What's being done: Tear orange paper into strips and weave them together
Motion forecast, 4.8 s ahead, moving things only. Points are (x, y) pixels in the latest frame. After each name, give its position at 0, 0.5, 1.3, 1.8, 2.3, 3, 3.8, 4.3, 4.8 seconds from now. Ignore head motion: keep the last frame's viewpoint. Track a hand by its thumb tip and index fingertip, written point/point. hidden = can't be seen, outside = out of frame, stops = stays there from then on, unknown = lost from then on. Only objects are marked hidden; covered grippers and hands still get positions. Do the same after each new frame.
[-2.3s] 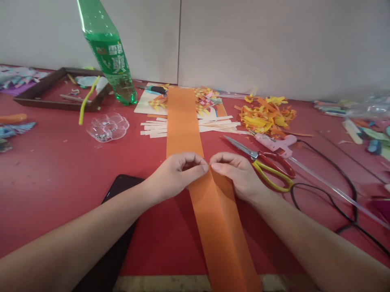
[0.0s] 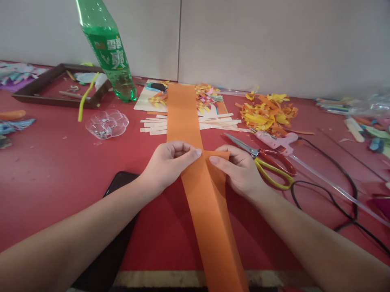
orange paper strip: (211, 211) (211, 206) (213, 202) (213, 197) (214, 193) (211, 185) (212, 181) (212, 179) (211, 173)
left hand: (205, 151)/(196, 159) (199, 144)/(197, 152) (201, 145)/(204, 152) (200, 146)/(202, 151) (204, 150)/(208, 158) (204, 151)/(206, 153) (203, 150)/(203, 151) (201, 147)/(202, 148) (207, 155)/(208, 158)
right hand: (211, 158)/(213, 160) (213, 153)/(210, 146) (217, 148)/(214, 144) (215, 150)/(213, 145) (218, 146)/(215, 141) (216, 150)/(214, 146) (216, 154)/(210, 151) (214, 154)/(212, 151) (217, 152)/(213, 149)

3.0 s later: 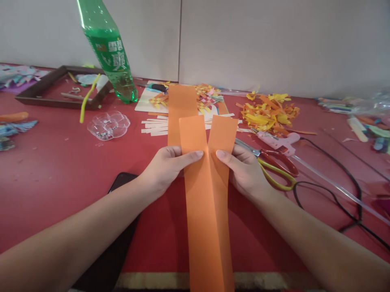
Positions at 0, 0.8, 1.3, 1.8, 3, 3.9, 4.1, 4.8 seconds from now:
orange paper strip: (212, 187) (213, 182) (213, 180) (212, 174) (214, 172) (214, 166) (214, 166) (214, 162)
right hand: (218, 151)/(215, 146) (217, 155)/(212, 152) (215, 154)/(213, 152) (219, 153)/(214, 150) (216, 154)/(212, 151) (214, 157)/(211, 153) (215, 155)/(212, 151) (214, 159)/(211, 155)

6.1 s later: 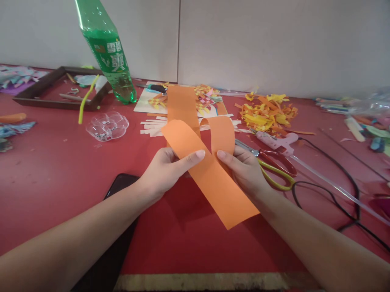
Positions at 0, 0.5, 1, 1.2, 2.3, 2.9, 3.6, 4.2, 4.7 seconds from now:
orange paper strip: (219, 148) (217, 147) (220, 143) (216, 142) (219, 135) (224, 133) (189, 201) (209, 163) (219, 170)
orange paper strip: hidden hidden hidden hidden hidden hidden (186, 145) (168, 216) (168, 216)
left hand: (204, 154)/(208, 156) (207, 158)/(206, 154) (215, 169)/(216, 163) (212, 164)/(211, 159) (209, 162)/(205, 159) (204, 156)/(197, 162) (198, 149)/(197, 152) (227, 219)/(219, 194) (193, 147)/(190, 148)
right hand: (217, 150)/(215, 150) (216, 157)/(213, 155) (217, 153)/(215, 150) (218, 155)/(212, 153) (219, 150)/(214, 147) (223, 152)/(217, 145) (221, 149)/(225, 158) (218, 151)/(221, 142) (227, 157)/(225, 158)

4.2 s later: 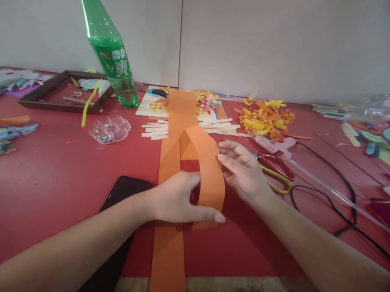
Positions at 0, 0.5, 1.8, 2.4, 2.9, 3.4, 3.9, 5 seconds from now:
orange paper strip: (210, 166) (219, 173) (255, 170) (270, 161) (287, 156) (288, 144) (284, 139) (292, 136)
left hand: (227, 221)/(219, 197) (193, 150)/(190, 152) (200, 165)/(201, 166) (208, 164)/(200, 155) (211, 166)/(206, 158) (210, 164)/(205, 162) (211, 166)/(204, 165) (210, 168)/(199, 150)
right hand: (218, 155)/(221, 146) (226, 161)/(224, 161) (211, 173)/(203, 166) (212, 164)/(208, 167) (212, 163)/(211, 165) (213, 163)/(213, 164) (213, 163)/(212, 166) (213, 163)/(215, 169)

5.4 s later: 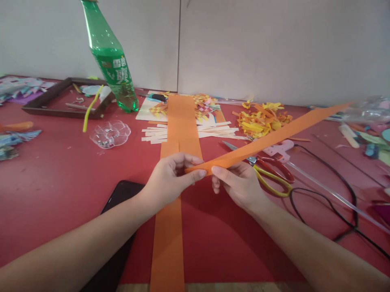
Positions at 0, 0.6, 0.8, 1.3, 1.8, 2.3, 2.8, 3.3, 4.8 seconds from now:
orange paper strip: (268, 141) (258, 141) (267, 138) (261, 139) (278, 140) (280, 143) (262, 138) (263, 137) (218, 162)
left hand: (207, 172)/(199, 167) (207, 171)/(203, 168) (210, 174)/(207, 177) (210, 175)/(208, 179) (209, 176)/(205, 185) (207, 179)/(203, 186) (202, 168)/(195, 178) (210, 173)/(203, 173) (211, 182)/(205, 180)
right hand: (213, 168)/(212, 172) (216, 161)/(219, 167) (213, 167)/(212, 171) (212, 167)/(212, 172) (209, 170)/(206, 175) (207, 171)/(206, 176) (223, 151)/(224, 159) (212, 171)/(210, 172) (215, 166)/(220, 175)

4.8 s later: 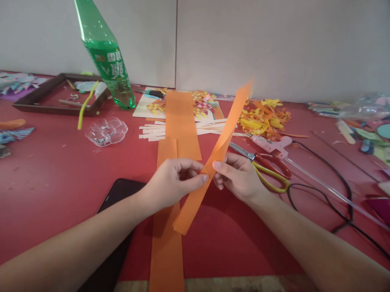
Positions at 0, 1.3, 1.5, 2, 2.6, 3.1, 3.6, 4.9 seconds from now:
orange paper strip: (216, 158) (216, 156) (216, 156) (206, 174) (200, 188) (193, 200) (186, 212) (176, 222)
left hand: (209, 178)/(203, 177) (206, 178)/(195, 187) (209, 175)/(202, 181) (208, 180)/(200, 185) (209, 176)/(200, 188) (205, 175)/(197, 187) (208, 179)/(195, 190) (210, 178)/(198, 193)
right hand: (213, 162)/(219, 172) (211, 165)/(215, 170) (210, 170)/(213, 176) (209, 172)/(212, 177) (211, 168)/(214, 174) (212, 162)/(220, 169) (211, 166)/(217, 172) (211, 165)/(217, 171)

